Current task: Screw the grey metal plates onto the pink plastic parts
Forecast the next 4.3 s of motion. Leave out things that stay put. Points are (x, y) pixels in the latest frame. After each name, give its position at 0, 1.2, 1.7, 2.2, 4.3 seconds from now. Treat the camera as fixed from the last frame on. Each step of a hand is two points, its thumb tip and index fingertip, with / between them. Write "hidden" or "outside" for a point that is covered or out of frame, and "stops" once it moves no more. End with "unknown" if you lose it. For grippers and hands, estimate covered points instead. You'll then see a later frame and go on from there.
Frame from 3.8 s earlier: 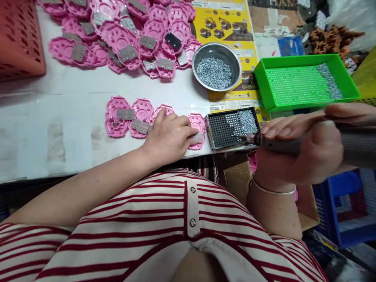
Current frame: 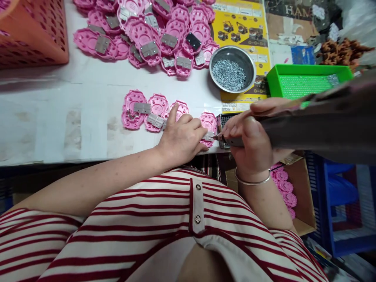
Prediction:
grey electric screwdriver: (300, 130) (326, 147) (309, 140) (291, 132) (298, 129)
left hand: (205, 141)/(202, 135) (205, 143)/(204, 133) (204, 141)/(204, 132) (206, 141)/(207, 128) (205, 140)/(204, 132)
right hand: (242, 121)/(245, 102) (319, 127)/(335, 115) unknown

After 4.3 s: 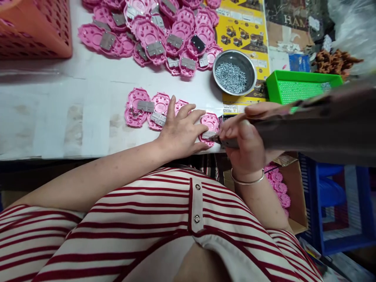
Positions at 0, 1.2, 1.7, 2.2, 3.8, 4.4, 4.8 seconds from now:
grey electric screwdriver: (300, 131) (324, 142) (287, 119) (288, 114) (285, 101) (310, 148) (303, 155)
pink plastic part with metal plate: (209, 129) (209, 129) (209, 129) (209, 129) (209, 129) (203, 107) hidden
pink plastic part with metal plate: (180, 109) (180, 109) (180, 109) (180, 109) (180, 109) (179, 114) (178, 117)
left hand: (206, 140)/(205, 132) (205, 145)/(204, 133) (207, 142)/(208, 130) (206, 141)/(207, 131) (207, 140)/(208, 131) (205, 124)/(201, 112) (181, 111)/(185, 100)
right hand: (250, 122)/(255, 105) (325, 120)/(332, 116) (244, 110)/(243, 94) (234, 108)/(238, 95) (222, 98)/(220, 98) (334, 130)/(300, 142) (323, 142)/(284, 155)

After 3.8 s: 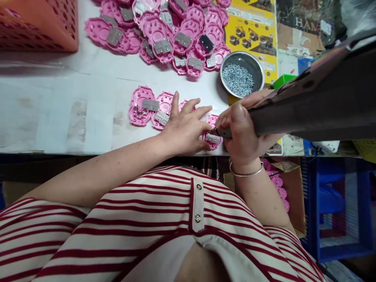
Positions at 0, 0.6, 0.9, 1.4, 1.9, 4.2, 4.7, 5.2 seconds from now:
grey electric screwdriver: (297, 110) (323, 162) (312, 167) (306, 171) hidden hidden hidden hidden
pink plastic part with metal plate: (213, 132) (208, 109) hidden hidden hidden hidden hidden hidden
pink plastic part with metal plate: (184, 108) (183, 114) (183, 118) (184, 118) (206, 126) (215, 130) stops
left hand: (211, 142)/(212, 133) (210, 126)/(206, 114) (186, 112)/(191, 101) (178, 120)/(181, 124) (203, 127)/(202, 131) (205, 133)/(206, 133) (206, 133)/(206, 134) (208, 135)/(210, 135)
right hand: (231, 102)/(227, 101) (351, 145)/(312, 155) (335, 155)/(291, 164) (332, 163)/(288, 168) unknown

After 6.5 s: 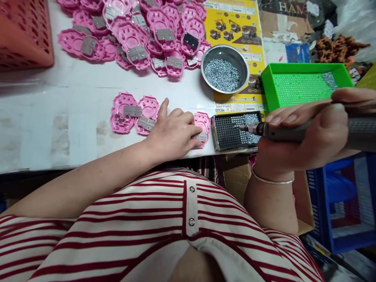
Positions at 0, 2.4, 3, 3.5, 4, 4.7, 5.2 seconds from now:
grey electric screwdriver: (314, 132) (280, 138) (281, 137) (283, 136) (282, 156) (271, 144) (269, 129)
left hand: (199, 138)/(199, 134) (201, 144)/(204, 132) (199, 141)/(202, 134) (201, 142)/(207, 130) (202, 142)/(202, 144) (200, 142)/(201, 128) (200, 141)/(199, 132)
right hand: (324, 100)/(334, 97) (252, 126)/(269, 108) unknown

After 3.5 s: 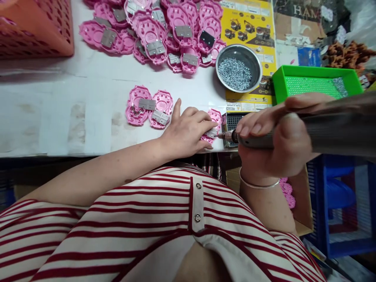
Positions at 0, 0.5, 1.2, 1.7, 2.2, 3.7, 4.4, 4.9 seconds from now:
grey electric screwdriver: (305, 133) (309, 150) (299, 138) (293, 126) (288, 118) hidden hidden (290, 115)
left hand: (210, 140)/(216, 128) (211, 139)/(212, 141) (209, 139)/(210, 126) (209, 138)/(209, 130) (209, 137)/(208, 129) (217, 146)/(229, 130) (214, 146)/(209, 145) (209, 140)/(212, 122)

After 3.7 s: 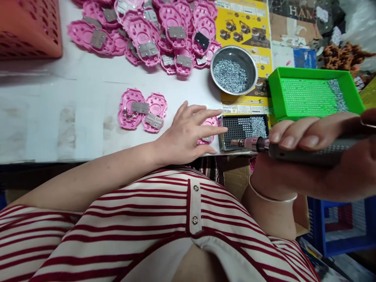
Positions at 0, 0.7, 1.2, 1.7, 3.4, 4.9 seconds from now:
grey electric screwdriver: hidden hidden (280, 123) (270, 112) (297, 160) (330, 125)
pink plastic part with metal plate: (154, 112) (154, 112) (154, 112) (154, 112) (164, 114) (205, 131)
left hand: (212, 149)/(224, 133) (209, 150)/(204, 148) (205, 142)/(207, 124) (205, 144)/(207, 129) (164, 128)/(171, 122) (197, 133)/(203, 134)

